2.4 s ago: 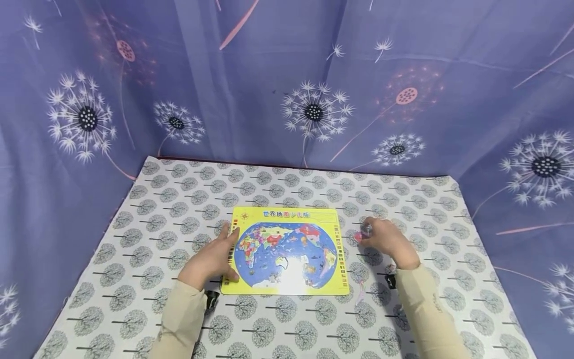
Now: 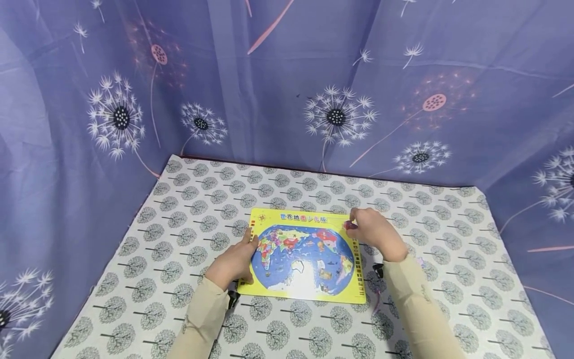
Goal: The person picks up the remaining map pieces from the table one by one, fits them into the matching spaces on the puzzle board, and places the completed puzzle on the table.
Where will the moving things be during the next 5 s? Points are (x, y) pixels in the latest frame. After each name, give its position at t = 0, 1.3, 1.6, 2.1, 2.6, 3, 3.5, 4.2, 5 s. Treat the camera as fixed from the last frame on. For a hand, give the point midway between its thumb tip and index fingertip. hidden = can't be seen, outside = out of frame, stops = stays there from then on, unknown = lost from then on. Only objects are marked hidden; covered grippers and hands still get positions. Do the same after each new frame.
red-pink map puzzle piece: (349, 226) (322, 233) stops
right hand: (351, 228) (327, 238) (327, 237) (326, 238) (325, 238) (324, 237) (321, 234) (328, 236) (323, 236)

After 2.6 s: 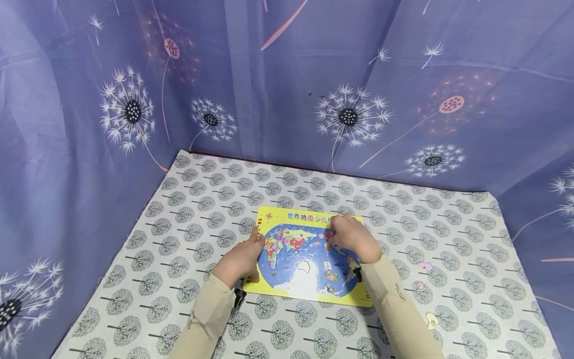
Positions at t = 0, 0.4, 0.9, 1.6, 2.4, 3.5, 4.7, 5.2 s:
right hand: (333, 239) (332, 238) (329, 235) (335, 237) (330, 237) (375, 240) (392, 278) (392, 278)

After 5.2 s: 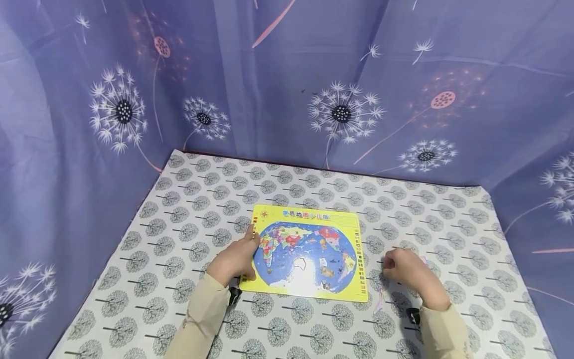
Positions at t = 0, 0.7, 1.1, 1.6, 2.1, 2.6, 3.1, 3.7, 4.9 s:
tiny map puzzle piece: (384, 262) (372, 255) (355, 251) (342, 248) (334, 244) stops
right hand: (387, 273) (377, 258) (362, 256) (348, 251) (338, 249) (338, 250) (339, 249) (371, 242) (422, 263)

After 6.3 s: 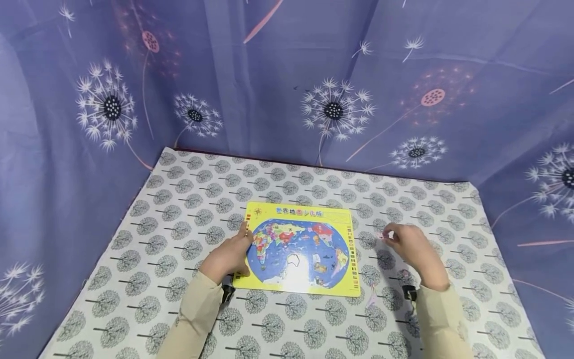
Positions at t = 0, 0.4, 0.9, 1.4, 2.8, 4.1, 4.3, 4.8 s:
pink and purple map puzzle piece: (385, 236) (366, 228) (345, 226) (325, 232) stops
right hand: (386, 238) (365, 231) (347, 228) (331, 238) (328, 238) (371, 285) (373, 292) (371, 297)

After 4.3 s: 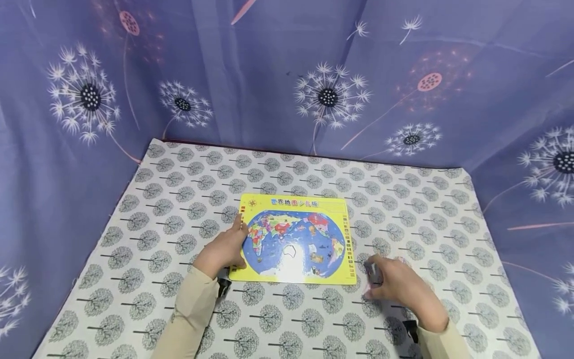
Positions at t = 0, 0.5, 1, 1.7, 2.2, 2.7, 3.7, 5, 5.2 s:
long thin pink map puzzle piece: (368, 286) (368, 285) (362, 272) (344, 258) (335, 255) stops
right hand: (369, 281) (367, 286) (363, 272) (346, 258) (338, 256) (333, 258) (333, 258) (405, 255) (406, 262)

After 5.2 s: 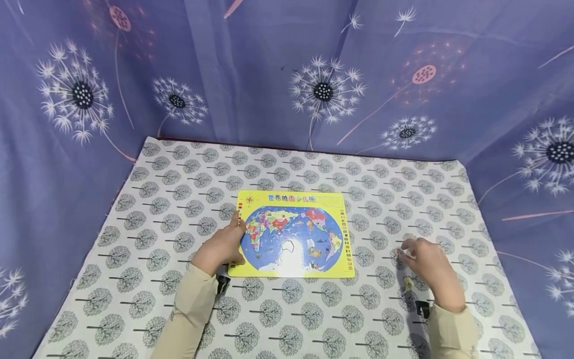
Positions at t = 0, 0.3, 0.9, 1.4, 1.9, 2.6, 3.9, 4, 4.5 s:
small multicolored map puzzle piece: (399, 255) (399, 255) (397, 251) (391, 244) (366, 235) (337, 234) (333, 233) (333, 234) (334, 238)
right hand: (403, 255) (400, 256) (399, 253) (392, 246) (368, 237) (340, 237) (335, 238) (335, 238) (350, 238)

